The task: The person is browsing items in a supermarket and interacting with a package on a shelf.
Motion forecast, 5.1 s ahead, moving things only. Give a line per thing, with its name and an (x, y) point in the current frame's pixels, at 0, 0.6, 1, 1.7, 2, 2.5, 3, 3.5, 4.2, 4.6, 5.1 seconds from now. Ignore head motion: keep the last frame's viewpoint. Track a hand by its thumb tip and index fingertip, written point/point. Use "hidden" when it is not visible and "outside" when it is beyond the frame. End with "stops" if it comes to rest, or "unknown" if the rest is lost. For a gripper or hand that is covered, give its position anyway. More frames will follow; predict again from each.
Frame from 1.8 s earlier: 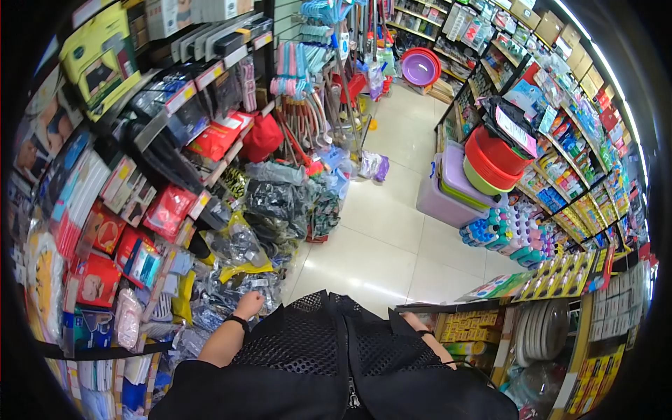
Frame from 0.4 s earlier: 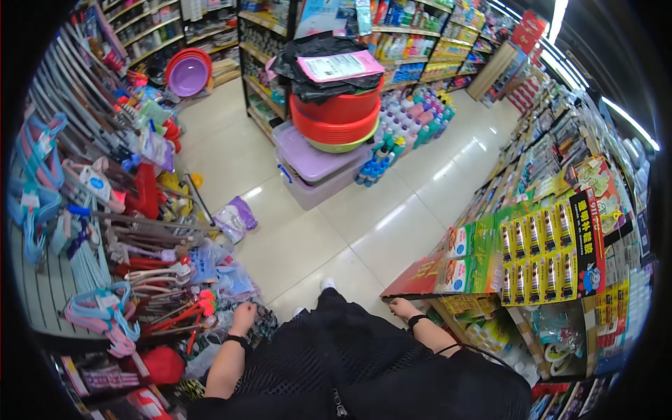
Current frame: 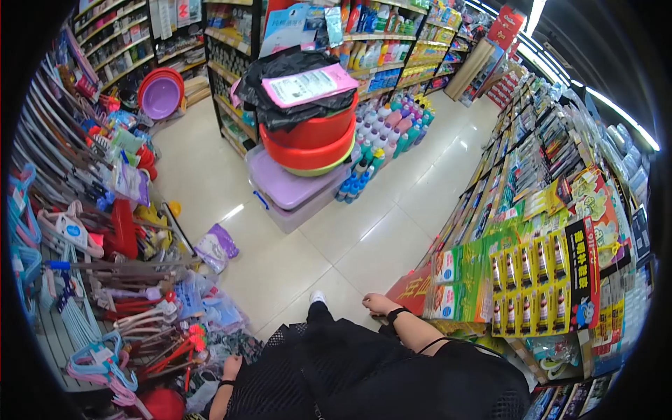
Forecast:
left hand: (242, 354)/(241, 359) (265, 267)/(261, 274) (254, 266)/(251, 273) (252, 189)/(249, 195) (266, 208)/(265, 216) (299, 224)/(300, 232) (315, 255)/(317, 262) (295, 287)/(298, 294) (306, 345)/(311, 348) (314, 334)/(318, 336) (262, 299)/(268, 305)
right hand: (365, 303)/(366, 303) (387, 262)/(387, 263) (381, 249)/(382, 251) (353, 182)/(354, 185) (361, 163)/(362, 166) (356, 159)/(357, 161) (347, 165)/(348, 166) (321, 174)/(321, 175) (267, 219)/(268, 220) (264, 216)/(264, 216) (275, 188)/(275, 187)

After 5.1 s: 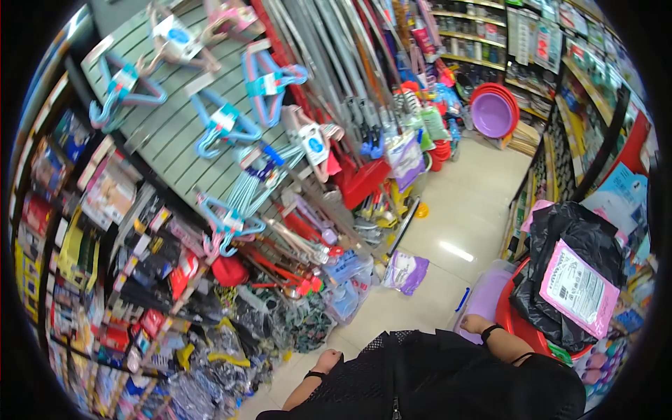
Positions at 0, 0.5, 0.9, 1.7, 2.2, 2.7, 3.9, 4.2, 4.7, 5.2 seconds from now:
left hand: (341, 354)/(338, 359) (354, 307)/(349, 310) (353, 276)/(349, 279) (346, 285)/(342, 285) (389, 303)/(382, 300) (437, 343)/(430, 339) outside/(527, 416) outside/(536, 417) (544, 404)/(542, 397) (579, 407)/(577, 402)
right hand: (461, 327)/(463, 325) (471, 334)/(473, 334) (461, 330)/(463, 333) (433, 380)/(434, 382) (430, 411)/(431, 412) outside outside outside outside unknown

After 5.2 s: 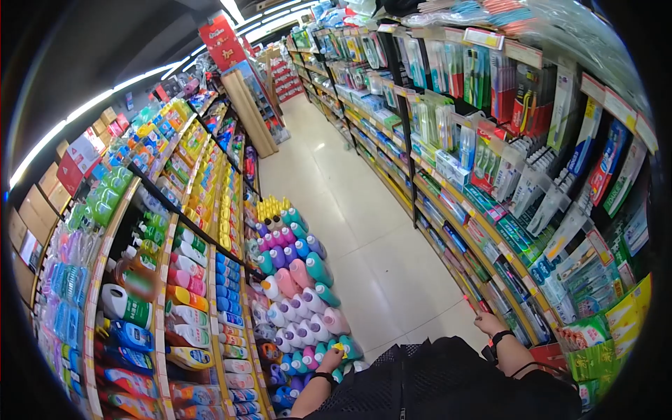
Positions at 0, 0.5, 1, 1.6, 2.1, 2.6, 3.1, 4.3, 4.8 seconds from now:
left hand: (343, 351)/(341, 356) (339, 377)/(336, 382) (333, 320)/(332, 327) (336, 311)/(335, 319) (307, 260)/(308, 267) (295, 242)/(294, 249) (295, 230)/(296, 238) (274, 186)/(275, 191) (267, 182)/(268, 188)
right hand: (476, 322)/(478, 321) (461, 303)/(464, 302) (433, 248)/(435, 247) (434, 231)/(436, 232) (403, 213)/(406, 214) (387, 206)/(391, 209) (367, 166)/(370, 169) (340, 147)/(343, 149) (332, 147)/(334, 149)

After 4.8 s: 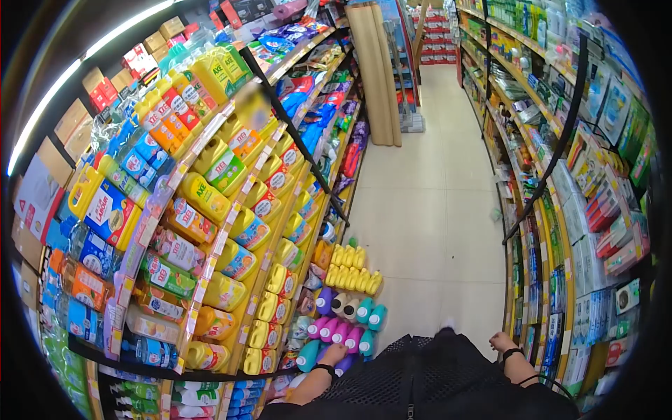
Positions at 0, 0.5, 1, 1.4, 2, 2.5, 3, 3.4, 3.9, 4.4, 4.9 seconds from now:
left hand: (348, 346)/(345, 353) (369, 310)/(368, 317) (379, 297)/(380, 304) (371, 271)/(371, 278) (350, 213)/(349, 219) (363, 193)/(364, 199) (382, 174)/(382, 180) (380, 179)/(380, 185) (372, 115)/(371, 119) (378, 137)/(379, 142) (414, 138)/(416, 143)
right hand: (491, 341)/(491, 343) (495, 262)/(495, 264) (492, 230)/(493, 232) (490, 221)/(491, 224) (459, 191)/(460, 194) (465, 162)/(467, 166) (454, 133)/(456, 137) (463, 136)/(466, 139) (442, 107)/(444, 110) (447, 103)/(449, 105) (412, 93)/(412, 95)

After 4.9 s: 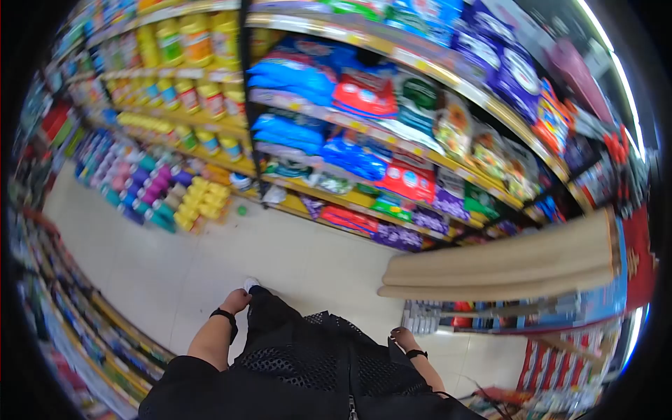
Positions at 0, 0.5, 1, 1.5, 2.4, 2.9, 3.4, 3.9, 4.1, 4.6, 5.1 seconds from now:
left hand: (249, 297)/(246, 300) (188, 339)/(191, 344) (160, 314)/(163, 318) (168, 313)/(174, 317) (133, 334)/(139, 337) (94, 282)/(99, 287) (97, 276)/(102, 278) (112, 289)/(117, 296) (91, 275)/(96, 282) (82, 286)/(86, 292) (68, 258)/(71, 262)
right hand: (391, 332)/(392, 332) (315, 276)/(317, 276) (248, 239)/(252, 240) (229, 180)/(232, 183) (145, 208)/(150, 206) (151, 195)/(157, 196) (127, 178)/(131, 178) (157, 181)/(159, 181) (142, 182)/(145, 182) (97, 190)/(100, 190) (103, 180)/(106, 179)

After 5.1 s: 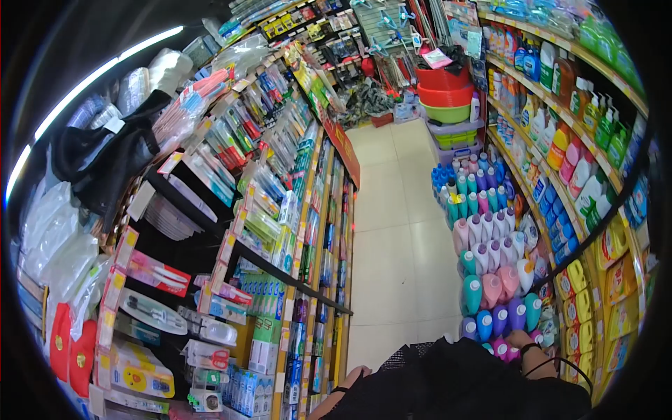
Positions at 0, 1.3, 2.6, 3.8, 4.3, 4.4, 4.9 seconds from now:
left hand: (372, 372)/(369, 372) (347, 259)/(345, 264) (357, 144)/(359, 148) (354, 97)/(354, 100) (357, 101)/(358, 103) (356, 90)/(357, 93) (345, 87)/(346, 90)
right hand: (505, 342)/(508, 342) (422, 235)/(428, 246) (397, 131)/(397, 132) (379, 83)/(381, 88) (373, 75)/(373, 79) (373, 74)/(373, 78) (355, 76)/(355, 79)

